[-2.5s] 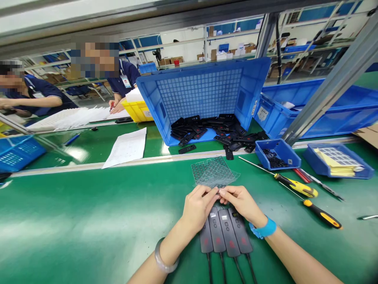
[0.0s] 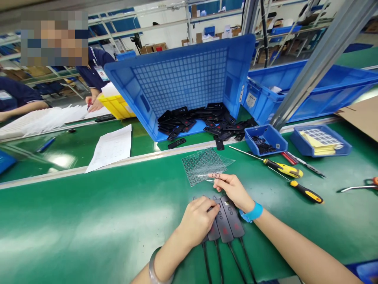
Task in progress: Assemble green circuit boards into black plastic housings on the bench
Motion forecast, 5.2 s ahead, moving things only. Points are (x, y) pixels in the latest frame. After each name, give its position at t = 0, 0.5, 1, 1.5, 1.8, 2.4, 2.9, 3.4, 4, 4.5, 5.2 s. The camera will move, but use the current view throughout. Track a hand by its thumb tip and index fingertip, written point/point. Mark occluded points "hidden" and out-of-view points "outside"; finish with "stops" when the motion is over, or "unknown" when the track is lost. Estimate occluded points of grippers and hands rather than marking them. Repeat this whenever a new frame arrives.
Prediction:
black controller with cable: (197, 227) (197, 227) (197, 227) (197, 227) (197, 227) (197, 227) (197, 227) (197, 227) (197, 227) (197, 227) (188, 238)
black controller with cable: (213, 229) (213, 229) (213, 229) (213, 229) (213, 229) (213, 229) (213, 229) (213, 229) (213, 229) (213, 229) (200, 234)
black controller with cable: (223, 222) (223, 222) (223, 222) (223, 222) (223, 222) (223, 222) (223, 222) (223, 222) (223, 222) (217, 224) (207, 224)
black controller with cable: (233, 218) (233, 218) (233, 218) (233, 218) (233, 218) (233, 218) (233, 218) (233, 218) (232, 216) (226, 216) (213, 215)
clear strip of small black stickers: (213, 176) (213, 176) (210, 179) (210, 183) (209, 185) (212, 169) (214, 171) (213, 173) (220, 181) stops
left hand: (218, 210)/(220, 208) (217, 210)/(219, 209) (216, 212)/(217, 211) (204, 188)/(210, 180) (206, 188)/(210, 180) (213, 196)/(219, 193) (227, 208)/(229, 204) (227, 210)/(230, 205) (218, 216)/(221, 192) (220, 225)/(220, 193) (195, 234)/(202, 201)
right hand: (214, 180)/(207, 178) (213, 181)/(208, 179) (212, 183)/(206, 183) (211, 188)/(209, 194) (210, 190)/(211, 199) (217, 171)/(215, 163) (216, 175)/(214, 166) (216, 176)/(213, 168) (233, 227)/(234, 208) (223, 231)/(230, 206) (208, 240)/(210, 214)

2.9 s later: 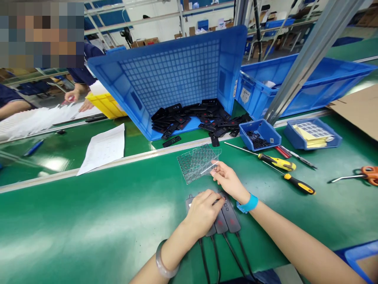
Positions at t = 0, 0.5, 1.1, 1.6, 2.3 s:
black controller with cable: (191, 207) (191, 207) (191, 207) (191, 207) (188, 227)
black controller with cable: (211, 229) (211, 229) (211, 229) (211, 229) (198, 224)
black controller with cable: (220, 220) (220, 220) (220, 220) (210, 223) (199, 225)
black controller with cable: (230, 215) (230, 215) (227, 212) (221, 212) (207, 213)
clear strip of small black stickers: (209, 168) (208, 170) (215, 178) stops
left hand: (222, 203)/(224, 200) (223, 206)/(225, 201) (214, 212)/(216, 189) (216, 221)/(215, 189) (191, 232)/(198, 198)
right hand: (211, 172)/(209, 163) (211, 172)/(208, 164) (229, 222)/(229, 204) (219, 227)/(225, 201) (204, 236)/(206, 211)

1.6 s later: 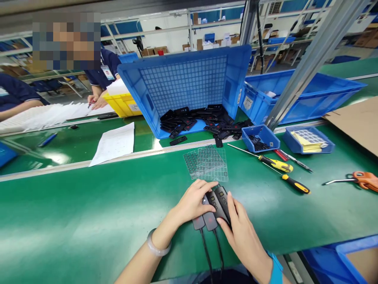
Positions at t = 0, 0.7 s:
black controller with cable: (216, 207) (206, 208)
black controller with cable: (224, 203) (212, 203)
left hand: (219, 212)/(218, 184) (196, 220)/(203, 190)
right hand: (222, 217)/(228, 194) (207, 225)/(210, 201)

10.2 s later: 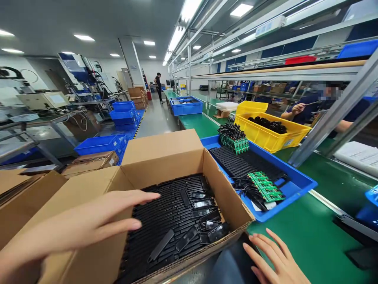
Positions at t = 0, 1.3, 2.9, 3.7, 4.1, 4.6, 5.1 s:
panel of green circuit boards with wires: (265, 188) (265, 188) (306, 170) hidden hidden hidden hidden
left hand: (128, 202)/(127, 198) outside (305, 170)/(304, 164) outside (183, 195)/(184, 188) (182, 193)/(185, 177) (183, 199)/(187, 177)
right hand: (254, 264)/(244, 248) outside outside (374, 238)/(354, 221) (213, 184)/(211, 181) (191, 184)/(192, 179) (191, 185)/(190, 180)

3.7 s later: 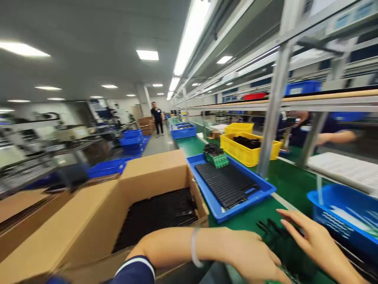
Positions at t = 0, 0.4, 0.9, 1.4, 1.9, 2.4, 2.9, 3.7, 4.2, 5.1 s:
stack of black plastic housings: (174, 199) (174, 199) (174, 199) (174, 199) (176, 200) (176, 198) (172, 198) (170, 184) (223, 169) (320, 239)
left hand: (267, 283)/(284, 283) (160, 203)/(163, 198) (166, 207)/(171, 192) (166, 212)/(173, 193) (170, 211)/(174, 191) (171, 211)/(174, 191) (169, 211)/(170, 187) (166, 191)/(168, 175) (216, 175)/(222, 156) (294, 250)/(313, 253)
right hand: (280, 222)/(275, 212) (182, 191)/(182, 190) (175, 198)/(176, 194) (176, 200)/(176, 195) (179, 202)/(178, 196) (180, 203)/(176, 193) (181, 202)/(171, 187) (173, 188)/(168, 173) (231, 185)/(224, 155) (342, 278)/(347, 237)

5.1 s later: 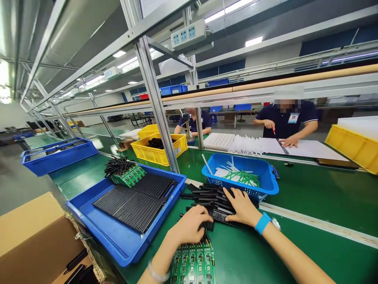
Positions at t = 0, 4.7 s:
stack of black plastic housings: (215, 200) (230, 211)
flat black plastic housing: (207, 225) (213, 220)
left hand: (203, 227)/(212, 217) (196, 261)/(191, 247)
right hand: (227, 217)/(223, 188) (242, 283)/(239, 281)

